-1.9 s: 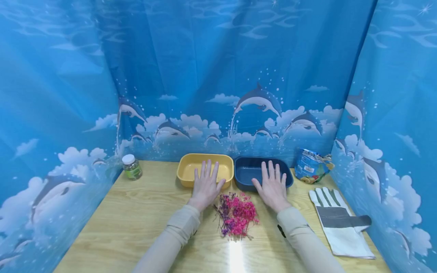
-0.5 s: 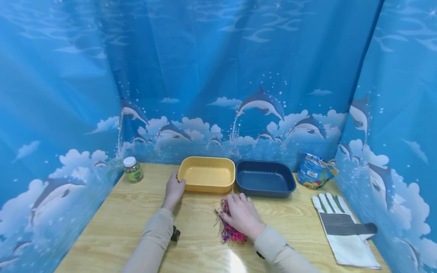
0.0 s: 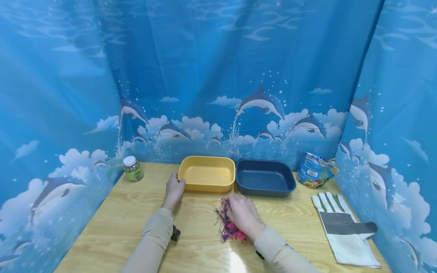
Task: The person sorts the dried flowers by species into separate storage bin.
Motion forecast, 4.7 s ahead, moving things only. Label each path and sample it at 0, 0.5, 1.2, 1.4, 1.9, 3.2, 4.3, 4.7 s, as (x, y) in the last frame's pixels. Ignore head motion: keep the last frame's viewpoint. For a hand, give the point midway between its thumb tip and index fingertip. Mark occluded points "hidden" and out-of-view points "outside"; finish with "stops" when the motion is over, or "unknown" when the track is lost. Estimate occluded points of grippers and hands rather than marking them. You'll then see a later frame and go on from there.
pink dried flower sprig: (227, 205) (233, 203) (238, 200) (238, 197) (235, 188) (215, 171) (203, 172) (199, 175)
right hand: (229, 208) (230, 197) (232, 192) (233, 190) (229, 176) (213, 157) (204, 157) (202, 158)

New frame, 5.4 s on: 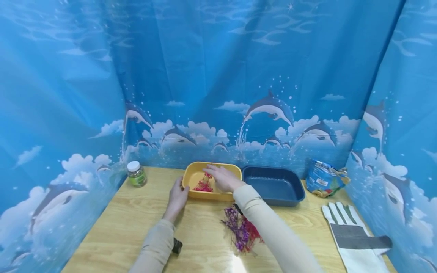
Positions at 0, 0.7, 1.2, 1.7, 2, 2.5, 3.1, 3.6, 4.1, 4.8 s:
pink dried flower sprig: hidden hidden (248, 223) (248, 223) (247, 223) (249, 222) (254, 221) (254, 220) (252, 210) (235, 179)
right hand: (211, 174) (208, 181) (217, 188) (241, 210) (245, 220) (248, 222) (252, 215) (253, 211) (249, 201) (238, 175)

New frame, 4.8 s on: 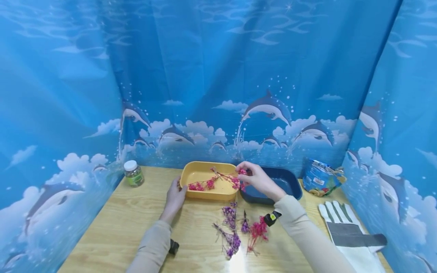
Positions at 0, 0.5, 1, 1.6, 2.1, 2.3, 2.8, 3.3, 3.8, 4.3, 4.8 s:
pink dried flower sprig: (234, 178) (223, 171) (213, 168) (208, 171) (213, 174) stops
right hand: (236, 174) (223, 167) (215, 165) (208, 167) (213, 161) (219, 157) (234, 161) (243, 187) (250, 216) (254, 229) (257, 233)

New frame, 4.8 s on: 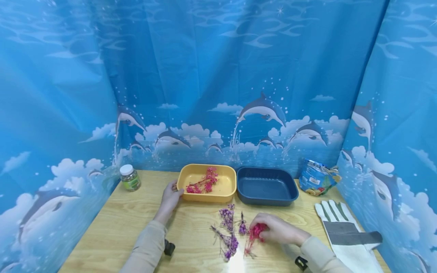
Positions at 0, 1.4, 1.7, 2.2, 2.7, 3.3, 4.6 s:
pink dried flower sprig: (256, 233) (242, 187) (235, 180) (227, 176) (227, 179) (224, 184) (224, 183)
left hand: (179, 185) (179, 184) (178, 184) (178, 185) (179, 185) (179, 185) (221, 191)
right hand: (254, 234) (241, 184) (235, 177) (227, 174) (225, 177) (221, 175) (291, 170)

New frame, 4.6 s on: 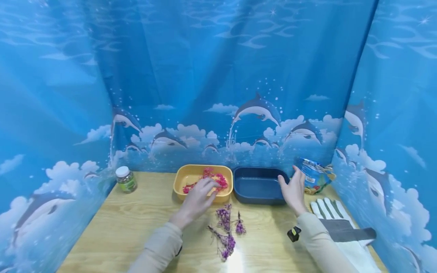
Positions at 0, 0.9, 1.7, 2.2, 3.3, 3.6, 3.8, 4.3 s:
small purple dried flower sprig: (240, 227) (241, 228) (248, 224) (249, 208) (250, 181) (250, 183) (256, 194) (256, 194)
left hand: (217, 191) (242, 226) (249, 225) (250, 210) (251, 184) (250, 184) (249, 182) (249, 181)
right hand: (286, 169) (292, 186) stops

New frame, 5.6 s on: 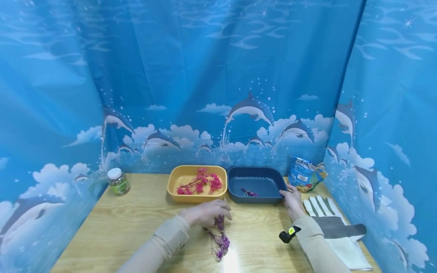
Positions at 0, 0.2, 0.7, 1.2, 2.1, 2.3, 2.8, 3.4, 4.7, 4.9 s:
purple dried flower sprig: (220, 221) (220, 222) (222, 222) (227, 218) (234, 193) (238, 188) (242, 181) (248, 179) (248, 182) (247, 184)
left hand: (220, 220) (220, 221) (221, 223) (225, 220) (233, 194) (235, 189) (239, 183) (244, 179) stops

